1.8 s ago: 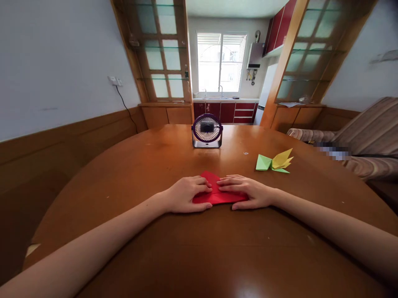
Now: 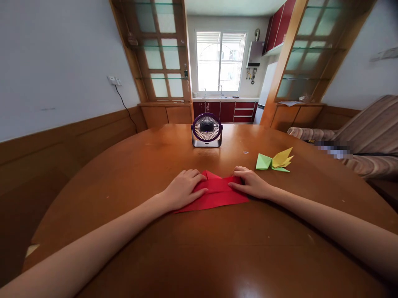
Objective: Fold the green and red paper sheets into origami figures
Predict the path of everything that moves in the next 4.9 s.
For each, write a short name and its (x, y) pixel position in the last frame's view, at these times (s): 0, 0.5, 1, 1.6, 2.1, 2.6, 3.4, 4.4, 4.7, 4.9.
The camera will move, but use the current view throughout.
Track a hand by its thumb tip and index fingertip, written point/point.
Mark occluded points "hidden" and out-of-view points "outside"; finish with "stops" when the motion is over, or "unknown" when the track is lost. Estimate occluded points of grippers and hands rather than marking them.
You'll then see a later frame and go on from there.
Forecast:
red origami paper: (212, 192) (213, 189) (212, 190) (219, 192) (216, 192) (211, 189) (210, 189) (210, 186) (211, 176) (216, 167)
left hand: (207, 189)/(205, 182) (214, 191)/(211, 182) (210, 183)/(211, 177) (217, 189)/(219, 177) (215, 186)/(216, 175) (196, 184)/(198, 170) (189, 185)/(191, 169) (203, 185)/(196, 175) (205, 174)/(203, 169) (202, 161)/(205, 163)
right hand: (229, 184)/(237, 186) (228, 183)/(236, 185) (228, 186)/(226, 179) (230, 188)/(222, 189) (232, 194)/(218, 194) (246, 192)/(234, 193) (246, 189)/(242, 194) (230, 186)/(227, 174) (227, 176)/(226, 175) (232, 168)/(229, 169)

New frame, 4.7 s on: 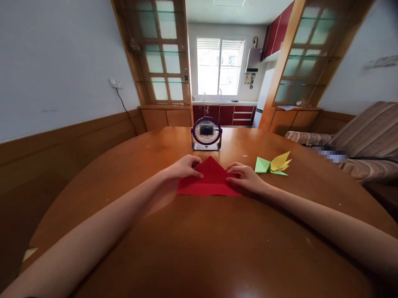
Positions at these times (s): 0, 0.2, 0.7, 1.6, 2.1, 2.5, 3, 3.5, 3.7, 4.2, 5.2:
red origami paper: (210, 180) (215, 171) (211, 187) (210, 183) (211, 184) (210, 182) (208, 180) stops
left hand: (205, 177)/(203, 172) (202, 165)/(205, 166) (197, 188)/(205, 190) (213, 198)/(217, 184) (214, 202)/(225, 193) (227, 205)/(223, 197) (228, 199)/(221, 198) (228, 194)/(222, 196) (228, 194)/(222, 194) (227, 195)/(228, 192) (223, 198)/(229, 194)
right hand: (226, 179)/(226, 178) (231, 172)/(229, 172) (231, 191)/(225, 191) (230, 200)/(222, 199) (242, 197)/(235, 196) (241, 198)/(234, 196) (238, 196)/(235, 196) (237, 193)/(237, 192) (240, 194)/(238, 195) (245, 199)/(232, 198) (248, 198)/(236, 199)

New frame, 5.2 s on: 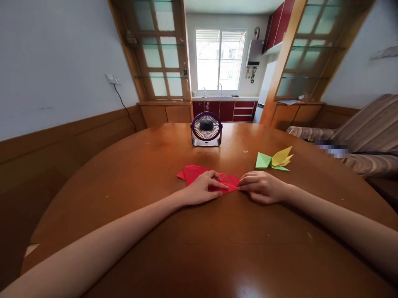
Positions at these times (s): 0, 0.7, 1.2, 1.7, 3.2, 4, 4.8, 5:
red origami paper: (206, 177) (213, 183) (210, 183) (214, 179) (209, 175) stops
left hand: (223, 194)/(230, 190) (214, 183)/(214, 181) (198, 179)/(199, 178) (209, 187)/(208, 193) (197, 194)/(203, 195) (201, 190)/(194, 189) (193, 192)/(195, 186) (195, 191)/(199, 185)
right hand: (249, 193)/(237, 194) (242, 195)/(231, 192) (236, 189)/(230, 186) (224, 175)/(223, 171) (217, 192)/(211, 193) (212, 191)/(211, 192) (214, 194)/(205, 194) (215, 195)/(205, 195)

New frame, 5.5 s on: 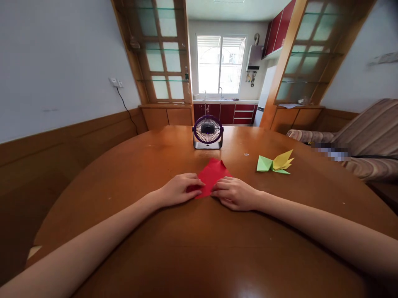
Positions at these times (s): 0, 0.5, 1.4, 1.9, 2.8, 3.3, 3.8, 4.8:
red origami paper: (210, 177) (208, 180) (209, 185) (215, 179) (216, 180) (214, 176) stops
left hand: (202, 191)/(207, 188) (207, 191)/(213, 190) (191, 179)/(194, 177) (197, 196)/(203, 181) (190, 185)/(195, 186) (194, 180)/(193, 176) (192, 179)/(188, 169) (223, 200)/(226, 182)
right hand: (219, 198)/(211, 198) (226, 193)/(222, 191) (226, 195)/(224, 196) (238, 189)/(232, 187) (244, 197)/(236, 185) (240, 182)/(241, 187) (238, 181)/(242, 184) (236, 188)/(222, 186)

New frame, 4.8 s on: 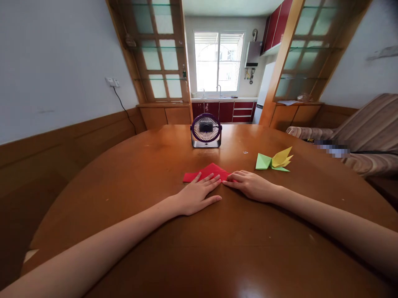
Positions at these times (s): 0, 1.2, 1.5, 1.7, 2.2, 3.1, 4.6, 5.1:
red origami paper: (213, 173) (213, 175) (214, 175) (214, 174) (213, 174) (213, 182) stops
left hand: (221, 199)/(224, 180) (201, 177)/(197, 174) (202, 178)/(200, 173) (202, 178)/(199, 173) (202, 179)/(200, 171) (196, 177)/(197, 180) (220, 195)/(228, 191) (224, 201)/(233, 192)
right hand: (235, 187)/(221, 185) (245, 184)/(236, 187) (244, 185)/(237, 187) (244, 185)/(237, 186) (241, 185)/(237, 186) (240, 183)/(234, 185) (236, 186)/(237, 186) (237, 180)/(240, 182)

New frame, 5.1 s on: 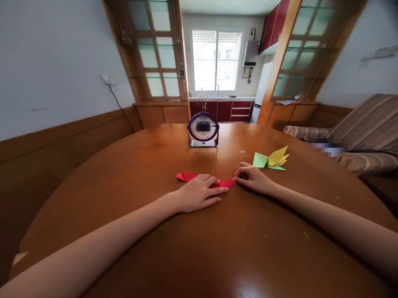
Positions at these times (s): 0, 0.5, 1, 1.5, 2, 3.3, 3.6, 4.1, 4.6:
left hand: (221, 200)/(229, 191) (221, 199)/(226, 189) (221, 199)/(229, 190) (225, 198)/(231, 187) (228, 198)/(231, 186) (191, 180)/(190, 183) (197, 186)/(199, 189) (196, 200)/(201, 193) (200, 192)/(194, 194)
right hand: (233, 179)/(237, 181) (239, 190)/(230, 191) (240, 189)/(231, 190) (241, 183)/(241, 189) (241, 186)/(236, 189) (229, 183)/(230, 180) (222, 173)/(226, 172) (216, 175)/(213, 171) (215, 191)/(207, 193)

